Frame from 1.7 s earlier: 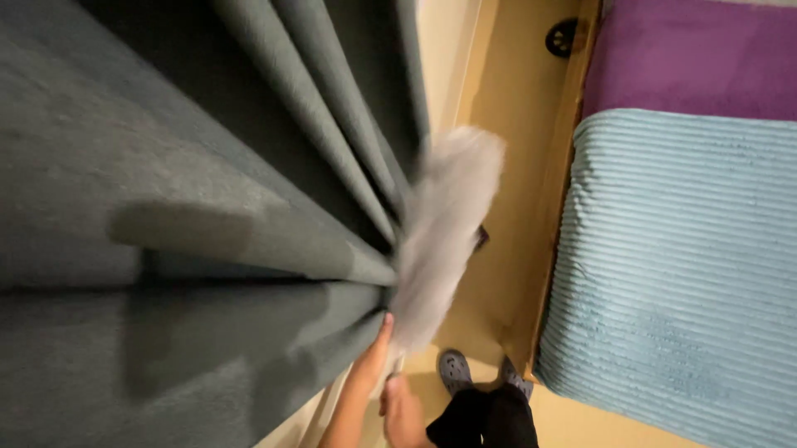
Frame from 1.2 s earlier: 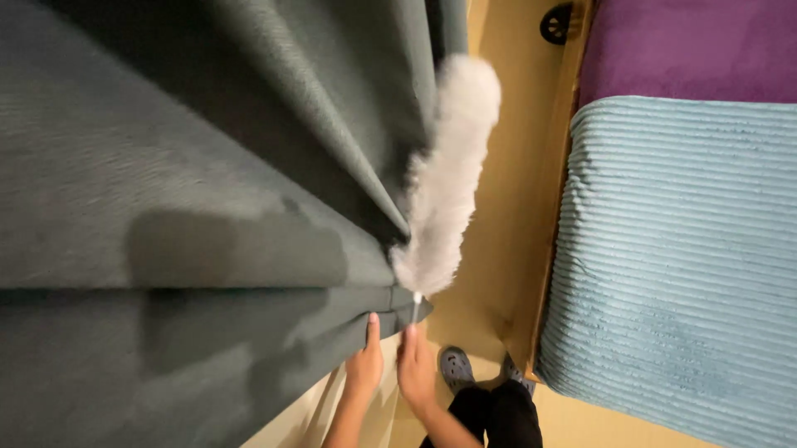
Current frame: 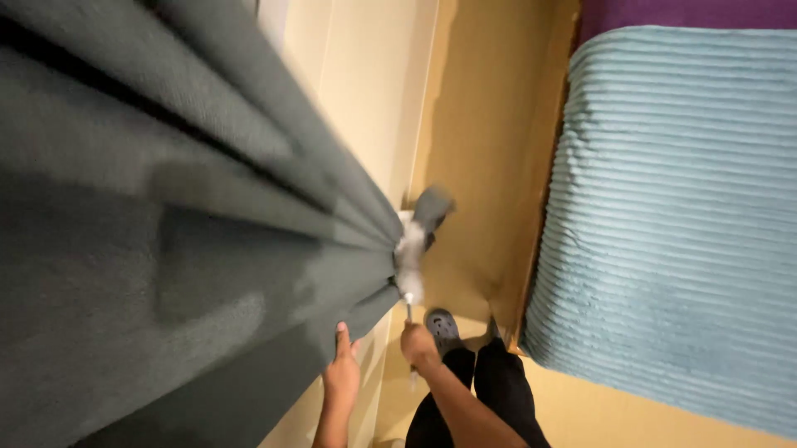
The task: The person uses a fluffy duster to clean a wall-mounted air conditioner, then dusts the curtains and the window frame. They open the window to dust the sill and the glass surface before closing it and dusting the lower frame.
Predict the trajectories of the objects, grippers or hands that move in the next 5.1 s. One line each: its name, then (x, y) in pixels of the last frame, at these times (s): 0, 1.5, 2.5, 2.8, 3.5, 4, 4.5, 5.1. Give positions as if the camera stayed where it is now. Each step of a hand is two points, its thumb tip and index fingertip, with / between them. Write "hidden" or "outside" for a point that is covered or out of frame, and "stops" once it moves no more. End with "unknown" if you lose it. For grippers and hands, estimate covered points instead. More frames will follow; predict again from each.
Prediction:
fluffy gray duster: (410, 264) hidden hidden hidden outside outside (210, 81) (422, 253)
gray-blue curtain panel: (174, 224) outside outside outside outside outside (133, 31) (196, 183)
right hand: (403, 330)/(408, 333) outside/(58, 190) unknown

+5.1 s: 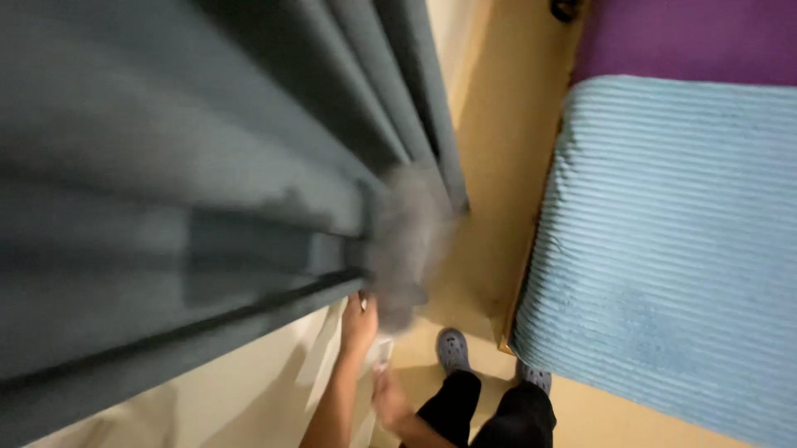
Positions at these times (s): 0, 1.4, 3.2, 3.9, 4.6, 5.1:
fluffy gray duster: (407, 249) outside hidden outside outside outside
gray-blue curtain panel: (212, 174) outside outside hidden hidden hidden
left hand: (371, 296)/(368, 295) (324, 149)/(297, 124) (462, 123)/(442, 103) outside outside unknown
right hand: (392, 370)/(384, 373) (321, 208)/(332, 196) unknown

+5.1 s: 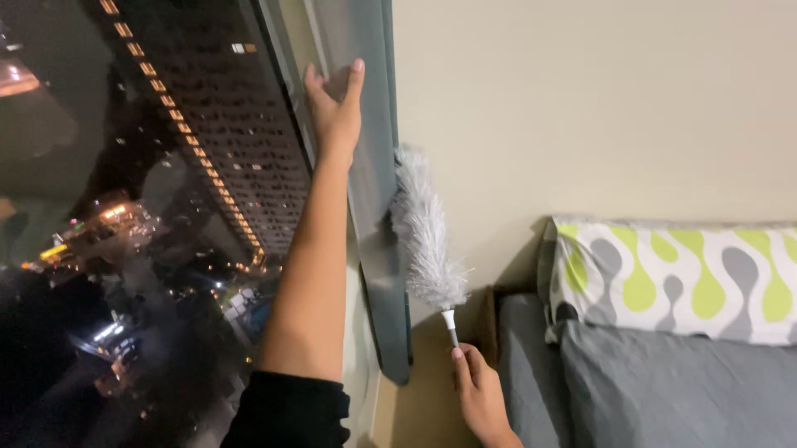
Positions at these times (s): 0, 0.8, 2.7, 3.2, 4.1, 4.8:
fluffy gray duster: (426, 239) (332, 59) (392, 341) (384, 270) (355, 305) (378, 323)
gray-blue curtain panel: (371, 162) (358, 140) (329, 143) (319, 169) (337, 192) (337, 215)
left hand: (360, 68)/(310, 66) (293, 70)/(306, 88) (328, 252)/(326, 251) (340, 283)/(327, 276) (351, 271)/(348, 271) (344, 256)/(338, 263)
right hand: (457, 350)/(451, 353) (353, 201)/(354, 192) (396, 381)/(391, 383) (358, 363)/(351, 379) (367, 391)/(365, 402) (387, 380)/(385, 389)

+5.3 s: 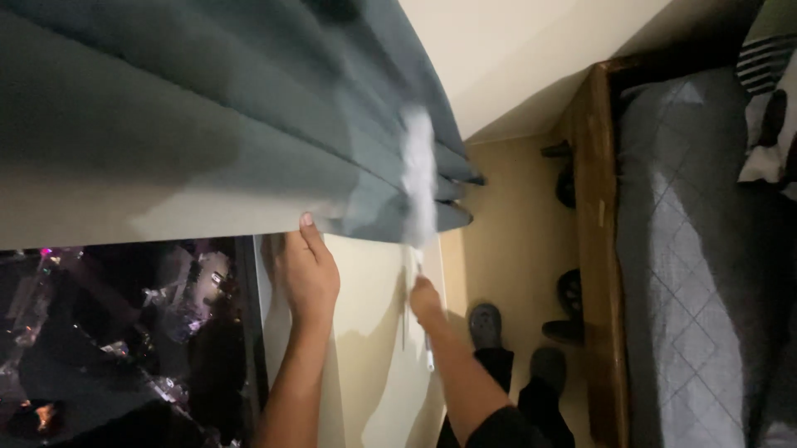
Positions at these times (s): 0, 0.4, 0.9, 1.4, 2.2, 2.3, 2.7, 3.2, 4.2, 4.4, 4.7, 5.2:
fluffy gray duster: (420, 187) (421, 157) (423, 212) (441, 222) (370, 111) (261, 83) (449, 200) hidden hidden hidden hidden outside
gray-blue curtain panel: (261, 124) (246, 121) (229, 130) (191, 126) (120, 28) outside outside outside hidden outside outside outside
left hand: (307, 217)/(305, 215) (311, 218)/(308, 219) (312, 229)/(306, 223) (302, 236)/(297, 231) (312, 213)/(304, 204) (333, 211)/(302, 193) outside unknown
right hand: (415, 268)/(414, 272) (415, 267)/(412, 267) (417, 274)/(420, 276) (442, 263)/(438, 270) (388, 339)/(366, 327) (373, 324)/(360, 314) (460, 274)/(455, 271) (435, 187)/(426, 160) unknown

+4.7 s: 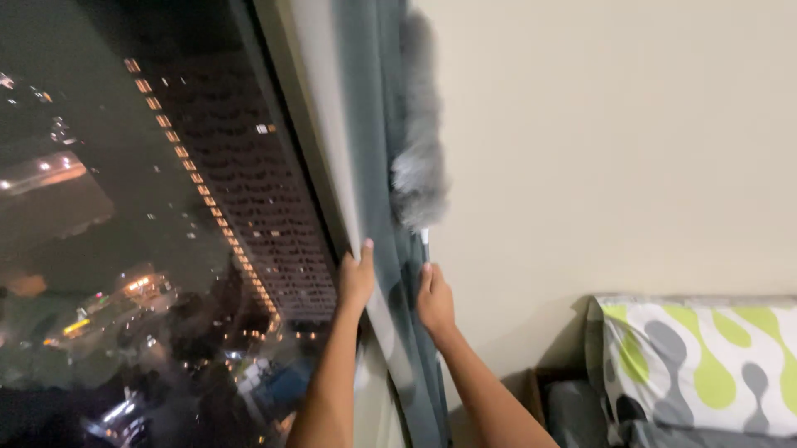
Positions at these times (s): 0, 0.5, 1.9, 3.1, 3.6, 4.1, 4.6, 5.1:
fluffy gray duster: (420, 143) (401, 262) (431, 395) (399, 383) (425, 397) (425, 440) (365, 369) (292, 317)
gray-blue curtain panel: (374, 193) (367, 194) (368, 275) (369, 288) (364, 289) (346, 289) (362, 260) (362, 260)
left hand: (370, 241)/(365, 249) (372, 292)/(370, 294) (376, 378)/(367, 375) (371, 369)/(362, 372) (372, 370)/(363, 372) (361, 385)/(345, 380) outside/(315, 420) outside
right hand: (424, 268)/(419, 276) (419, 380)/(415, 383) outside outside outside outside outside outside

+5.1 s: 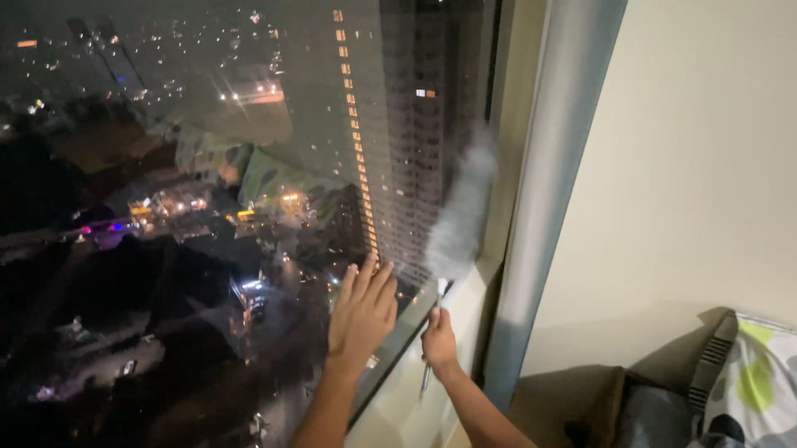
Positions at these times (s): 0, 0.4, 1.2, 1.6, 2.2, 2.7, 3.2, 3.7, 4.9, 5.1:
fluffy gray duster: (461, 218) (473, 223) (433, 165) (454, 226) (461, 291) (409, 318) (343, 271) (267, 447) outside outside
left hand: (393, 296)/(391, 274) (417, 314)/(409, 297) (411, 315)/(406, 302) (409, 321)/(407, 304) (359, 381)/(349, 354) outside outside outside outside outside
right hand: (434, 308)/(428, 315) (442, 315)/(431, 323) (435, 322)/(427, 325) (448, 366)/(445, 375) (425, 403)/(418, 420) outside (369, 395)/(374, 386) (371, 402)/(376, 389) (338, 399)/(331, 396) (332, 383)/(325, 386)

